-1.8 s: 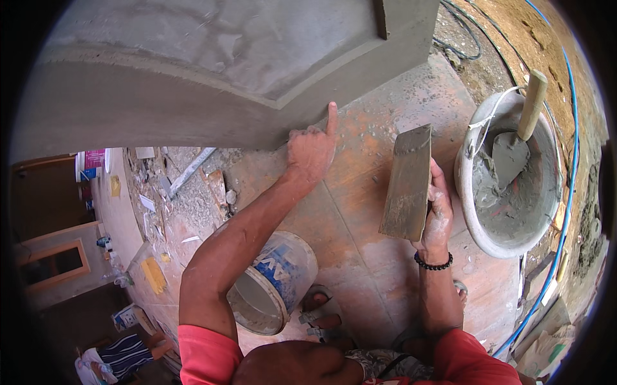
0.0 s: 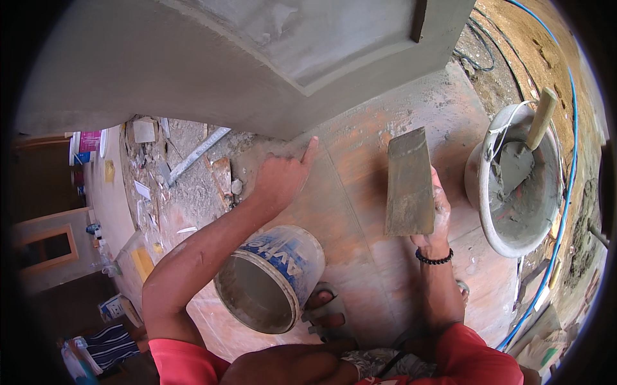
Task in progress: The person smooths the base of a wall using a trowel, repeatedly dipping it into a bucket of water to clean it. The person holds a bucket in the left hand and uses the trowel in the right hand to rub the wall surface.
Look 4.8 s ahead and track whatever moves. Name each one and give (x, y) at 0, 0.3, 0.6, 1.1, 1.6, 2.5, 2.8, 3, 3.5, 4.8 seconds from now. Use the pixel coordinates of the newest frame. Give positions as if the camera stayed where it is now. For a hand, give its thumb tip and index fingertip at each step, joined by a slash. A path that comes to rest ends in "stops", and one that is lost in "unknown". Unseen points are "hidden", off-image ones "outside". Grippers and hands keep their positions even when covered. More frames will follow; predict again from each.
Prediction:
rectangular steel finishing trowel: (410, 183) (403, 187) (408, 185) (403, 186) (402, 186) (401, 187) (396, 153) (388, 132) (375, 87) (418, 130)
left hand: (292, 172)/(308, 142) (314, 145)/(335, 111) (316, 143)/(331, 115) (305, 162)/(322, 129) (309, 148)/(324, 117) (295, 170)/(295, 161) (233, 211)/(223, 188) (226, 232)/(214, 206) (229, 244)/(219, 220) (222, 271)/(219, 245)
right hand: (431, 184)/(419, 159) (425, 189)/(413, 163) (428, 188)/(417, 159) (423, 188)/(412, 162) (421, 189)/(411, 162) (425, 186)/(410, 164) (415, 152)/(398, 142) (402, 131)/(386, 125) (383, 100)/(370, 93) (431, 126)/(406, 119)

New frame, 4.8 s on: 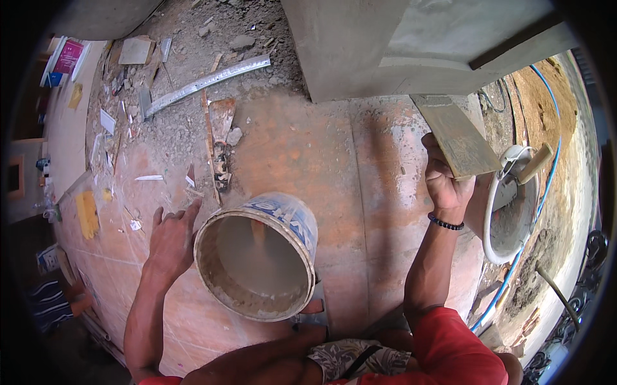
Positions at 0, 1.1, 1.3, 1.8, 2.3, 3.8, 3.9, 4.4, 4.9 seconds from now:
rectangular steel finishing trowel: (453, 137) (389, 127) (385, 116) (442, 129) (366, 107) (393, 141) (386, 129) (292, 124) (404, 138)
left hand: (192, 235)/(195, 201) (192, 247)/(195, 213) (192, 249)/(195, 215) (192, 249)/(194, 216) (195, 253)/(194, 222) (189, 257)/(192, 228) (190, 256)/(192, 229) (185, 262)/(187, 236) (166, 234)/(159, 205)
right hand: (464, 137)/(447, 124) (400, 128)/(384, 120) (396, 115)/(380, 108) (450, 130)/(425, 113) (369, 109)/(360, 102) (412, 144)/(408, 121) (395, 132)/(401, 110) (301, 131)/(319, 109) (417, 144)/(424, 121)

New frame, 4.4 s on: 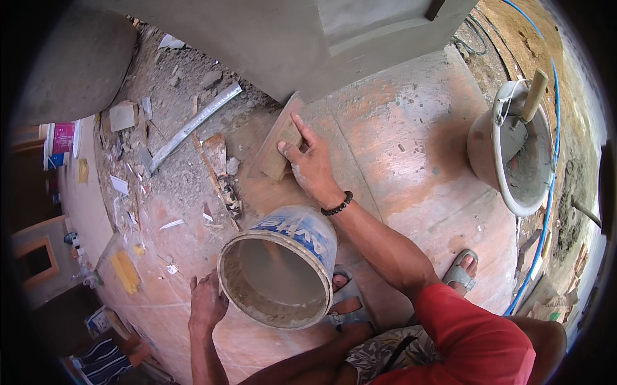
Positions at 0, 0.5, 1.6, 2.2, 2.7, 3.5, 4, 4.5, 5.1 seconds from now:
rectangular steel finishing trowel: (279, 140) (390, 116) (435, 168) (431, 167) (424, 167) (439, 168) (439, 170) (436, 170) (428, 167)
left hand: (222, 293)/(218, 269) (193, 272)/(180, 249) (331, 110)/(349, 78) (329, 107)/(346, 78) (331, 120)/(340, 105) (387, 119)/(387, 117) (340, 90)/(344, 94) (339, 83)/(345, 87) (348, 93)/(352, 97)
right hand: (289, 143)/(300, 116) (404, 118)/(404, 91) (452, 174)/(445, 141) (446, 173)/(441, 140) (439, 172)/(433, 139) (457, 169)/(449, 139) (455, 176)/(450, 141) (455, 175)/(448, 141) (446, 170)/(436, 139)

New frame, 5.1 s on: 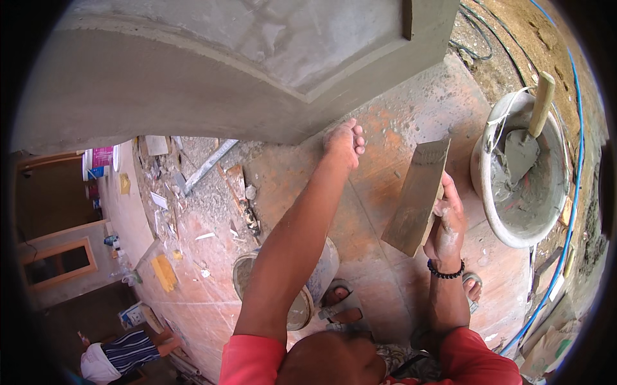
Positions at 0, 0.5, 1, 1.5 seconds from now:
rectangular steel finishing trowel: (417, 196) (378, 141) (370, 107) (399, 127)
left hand: (352, 119)/(355, 123) (229, 206)/(235, 220) (236, 234)/(241, 248) (233, 242)/(238, 255)
right hand: (434, 200)/(430, 165) (393, 131)/(377, 127) (379, 107)/(366, 99) (419, 123)/(406, 105)

